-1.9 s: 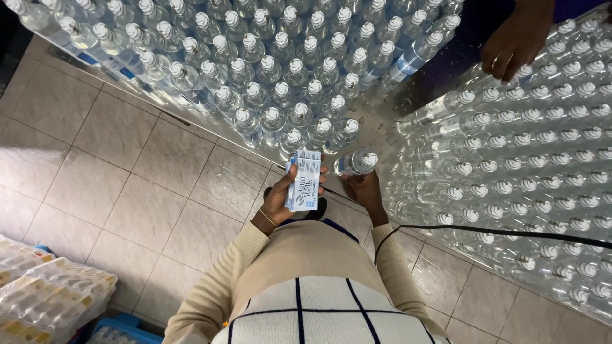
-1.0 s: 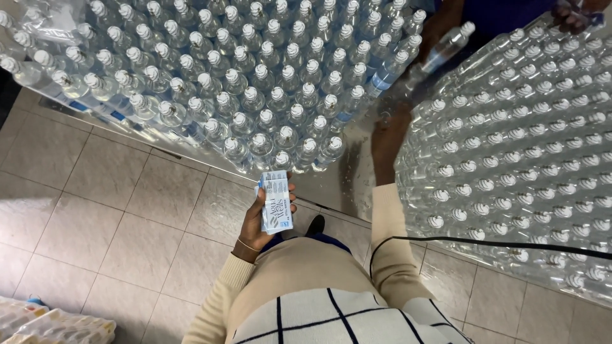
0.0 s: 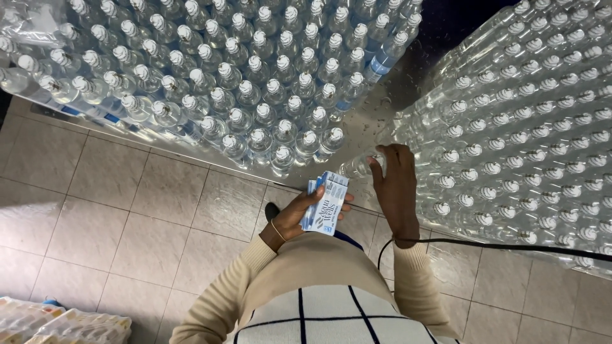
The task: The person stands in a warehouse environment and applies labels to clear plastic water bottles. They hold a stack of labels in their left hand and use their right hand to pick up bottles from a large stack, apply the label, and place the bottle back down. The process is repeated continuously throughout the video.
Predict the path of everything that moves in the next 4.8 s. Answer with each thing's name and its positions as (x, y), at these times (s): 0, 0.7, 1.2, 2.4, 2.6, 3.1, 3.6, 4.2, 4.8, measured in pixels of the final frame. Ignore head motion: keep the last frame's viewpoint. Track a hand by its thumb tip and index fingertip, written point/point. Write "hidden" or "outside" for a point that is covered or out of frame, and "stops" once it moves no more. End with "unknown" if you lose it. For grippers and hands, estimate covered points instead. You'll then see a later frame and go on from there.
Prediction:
stack of blue and white labels: (325, 203) (332, 208) (330, 203) (311, 201) (309, 200) (306, 200) (322, 200) (329, 207) (334, 215)
clear water bottle with white cap: (363, 164) (364, 167) (364, 167) (360, 164) (359, 156) (344, 114) stops
clear water bottle with white cap: hidden hidden hidden hidden hidden hidden (418, 203) (361, 170) (361, 172)
blue and white sleeve label: hidden (341, 201) (379, 167) (355, 165) (353, 157) hidden hidden hidden hidden
left hand: (326, 185)/(346, 191) (335, 192)/(351, 196) (333, 187)/(350, 192) (309, 184)/(327, 185) (307, 184)/(324, 185) (303, 186)/(321, 185) (323, 183)/(340, 187) (332, 189)/(348, 195) (346, 199)/(358, 204)
right hand: (370, 156)/(378, 147) (358, 188)/(356, 177) (388, 156)/(390, 147) (344, 177)/(367, 158) (344, 166)/(360, 152) (358, 139)/(365, 117) (425, 203)/(433, 201) (362, 167)/(373, 159) (352, 202)/(352, 186)

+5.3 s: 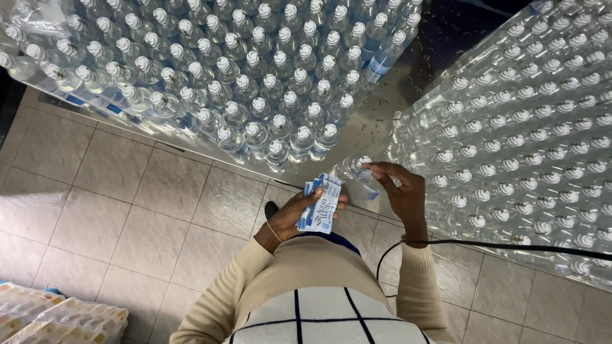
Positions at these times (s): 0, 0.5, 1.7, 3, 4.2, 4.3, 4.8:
stack of blue and white labels: (319, 204) (315, 201) (303, 198) (321, 198) (358, 219) (355, 219) (328, 207)
clear water bottle with white cap: (352, 168) (352, 168) (350, 151) hidden hidden hidden hidden
clear water bottle with white cap: hidden hidden hidden (421, 180) (364, 167) stops
blue and white sleeve label: (365, 179) (359, 168) (347, 153) hidden hidden hidden hidden
blue and white sleeve label: hidden hidden hidden hidden (367, 215) (366, 214) (371, 176)
left hand: (325, 187)/(339, 193) (317, 186)/(334, 190) (302, 181)/(320, 185) (325, 181)/(342, 187) (367, 203)/(381, 207) (365, 200)/(377, 205) (330, 191)/(347, 198)
right hand: (371, 173)/(371, 166) (376, 164)/(375, 153) (343, 162)/(358, 148) (424, 175)/(437, 178) (378, 203)/(379, 192) (379, 201)/(379, 191) (391, 166)/(393, 161)

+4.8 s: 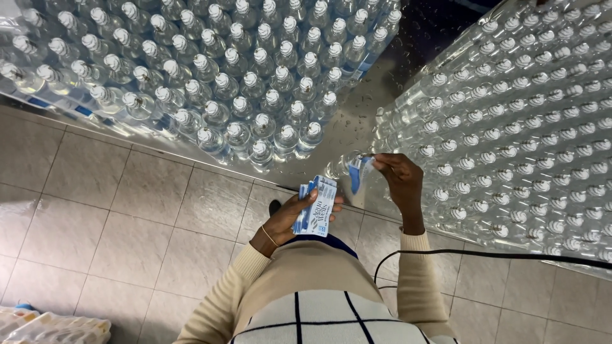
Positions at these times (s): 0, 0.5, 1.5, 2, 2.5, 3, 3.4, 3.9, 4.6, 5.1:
stack of blue and white labels: (316, 206) (302, 207) (314, 205) (316, 201) (309, 195) (295, 202) (301, 197) (326, 194) (341, 200) (345, 207)
clear water bottle with white cap: (348, 164) (348, 164) (349, 161) (347, 161) (347, 160) (354, 116) hidden hidden hidden hidden
clear water bottle with white cap: hidden hidden hidden hidden hidden hidden hidden (414, 148) (360, 161) (360, 161)
blue and white sleeve label: (358, 173) (354, 160) (347, 162) (345, 162) (344, 161) (351, 120) hidden hidden hidden hidden
left hand: (318, 190)/(335, 196) (304, 191)/(323, 196) (309, 188)/(325, 187) (312, 182)/(329, 183) (306, 175)/(323, 178) (291, 183)/(307, 184) (298, 180)/(315, 180) (327, 179)/(344, 183) (346, 186)/(359, 190) (352, 187)/(362, 190)
right hand: (377, 163)/(378, 157) (367, 171)/(374, 155) (342, 177)/(347, 158) (336, 175)/(349, 155) (329, 174)/(352, 153) (339, 133)/(357, 120) (338, 117)/(360, 92) (412, 149)/(424, 146) (357, 188)/(354, 169) (363, 186)/(360, 173)

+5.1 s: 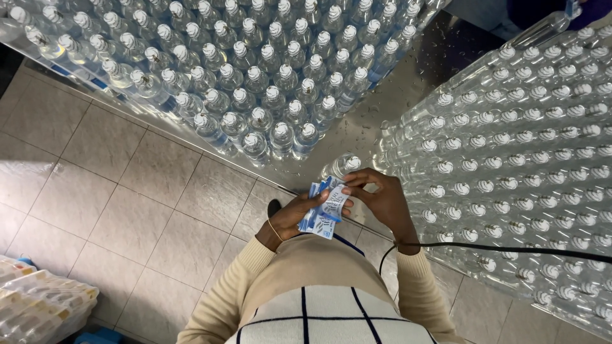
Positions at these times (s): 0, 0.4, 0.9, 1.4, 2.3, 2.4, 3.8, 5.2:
stack of blue and white labels: (321, 209) (315, 201) (316, 197) (316, 197) (325, 181) (321, 180) (322, 182) (298, 184)
blue and white sleeve label: (335, 201) (346, 185) (363, 166) (364, 173) (362, 161) (363, 161) (348, 177) (373, 185)
left hand: (330, 191)/(342, 196) (320, 181)/(334, 190) (317, 180)/(335, 186) (315, 179)/(337, 186) (315, 164)/(343, 162) (312, 163)/(339, 160) (313, 165)/(336, 160) (287, 167)/(310, 159)
right hand: (343, 192)/(343, 178) (358, 176)/(356, 170) (365, 156)/(365, 148) (372, 160)/(375, 151) (376, 156)/(378, 147) (371, 156)/(371, 146) (366, 167)/(359, 156) (374, 184)/(386, 171)

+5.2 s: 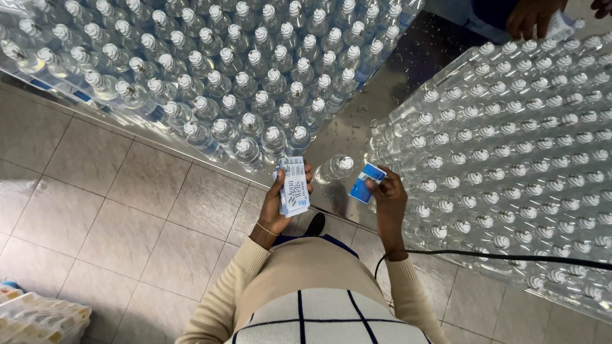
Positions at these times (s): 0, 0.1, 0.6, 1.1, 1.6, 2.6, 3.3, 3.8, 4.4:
stack of blue and white labels: (294, 186) (294, 186) (287, 184) (288, 183) (284, 186) (286, 187) (280, 189) (274, 189) (285, 188)
clear water bottle with white cap: (335, 169) (335, 169) (336, 168) (335, 167) (334, 168) (333, 169) (334, 168) (337, 142) (336, 112)
blue and white sleeve label: (367, 183) (374, 178) (351, 164) (348, 161) (339, 165) (340, 166) (332, 168) (335, 145) hidden
left hand: (282, 169)/(304, 160) (282, 169)/(304, 160) (275, 167)/(298, 157) (274, 168)/(298, 157) (270, 169)/(294, 159) (272, 172)/(294, 161) (266, 174)/(288, 163) (258, 174)/(283, 163) (272, 171)/(296, 164)
right hand: (369, 182)/(380, 168) (373, 173)/(386, 161) (349, 154)/(360, 152) (345, 149)/(363, 155) (340, 159)/(360, 166) (332, 179)/(355, 144) (321, 185)/(332, 162) (326, 158)/(344, 143) (406, 147)/(421, 133)

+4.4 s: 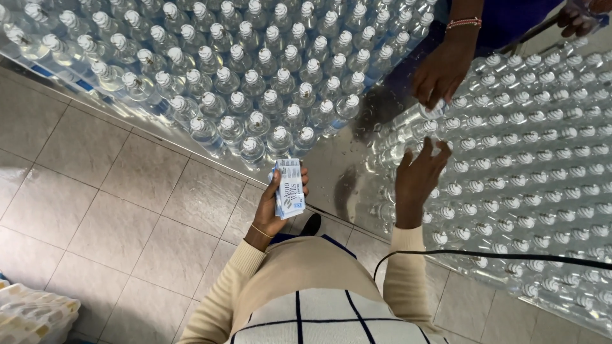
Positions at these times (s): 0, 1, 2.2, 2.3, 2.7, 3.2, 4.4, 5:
stack of blue and white labels: (289, 188) (320, 212) (317, 207) (316, 207) (313, 205) (302, 205) (283, 206) (311, 203)
clear water bottle with white cap: (409, 155) (345, 179) (345, 179) (345, 179) (345, 179) (338, 177) (329, 143) (335, 140)
blue and white sleeve label: hidden (327, 211) (349, 176) (347, 177) (344, 176) (335, 177) (326, 147) hidden
left hand: (276, 171)/(300, 165) (325, 195)/(340, 202) (319, 191)/(336, 195) (318, 191)/(334, 195) (315, 188)/(331, 192) (300, 187)/(320, 190) (280, 188)/(298, 189) (314, 186)/(330, 191)
right hand: (410, 152)/(426, 140) (336, 205)/(335, 187) (364, 168)/(363, 162) (365, 173)/(364, 165) (353, 191)/(361, 172) (333, 188)/(346, 161) (325, 159)/(343, 138) (407, 216)/(419, 213)

